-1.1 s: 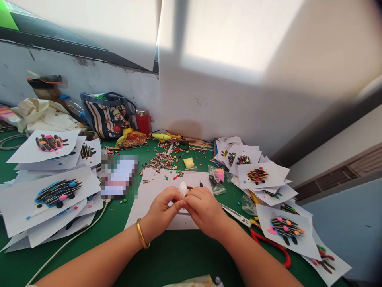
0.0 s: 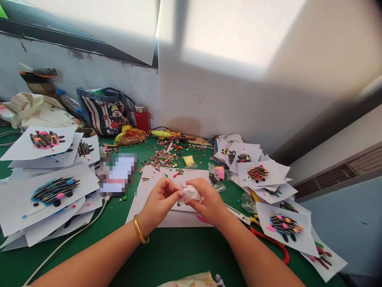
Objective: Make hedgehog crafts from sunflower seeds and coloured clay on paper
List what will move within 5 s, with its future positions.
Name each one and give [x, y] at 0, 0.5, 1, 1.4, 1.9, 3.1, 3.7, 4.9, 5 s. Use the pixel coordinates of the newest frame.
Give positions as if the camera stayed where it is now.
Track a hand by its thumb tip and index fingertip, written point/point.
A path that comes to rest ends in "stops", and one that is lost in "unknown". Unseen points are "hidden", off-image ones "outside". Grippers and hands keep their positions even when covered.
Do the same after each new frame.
small plastic bag of white clay: [190, 194] [188, 195] [189, 196] [189, 195] [189, 195] [193, 190] [186, 194] [182, 191] [183, 192]
left hand: [182, 193]/[173, 193] [183, 195]/[186, 192] [181, 194]/[182, 195] [180, 193]/[181, 198] [182, 194]/[183, 192] [175, 183]/[180, 182] [181, 190]/[180, 192] [185, 194]/[185, 191] [185, 195]/[185, 191]
right hand: [185, 200]/[185, 185] [184, 200]/[182, 188] [185, 198]/[182, 188] [187, 198]/[183, 187] [185, 198]/[183, 189] [190, 192]/[186, 190] [185, 197]/[184, 189] [190, 195]/[183, 189] [190, 196]/[183, 192]

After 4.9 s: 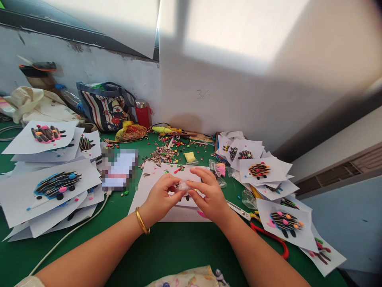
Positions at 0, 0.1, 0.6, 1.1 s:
small plastic bag of white clay: [183, 187] [184, 187] [186, 189] [185, 196]
left hand: [186, 190]/[185, 186] [186, 190]/[186, 187] [184, 189]/[184, 186] [183, 188]/[182, 193]
right hand: [191, 190]/[184, 184] [191, 191]/[184, 187] [193, 188]/[193, 183] [191, 192]/[188, 196]

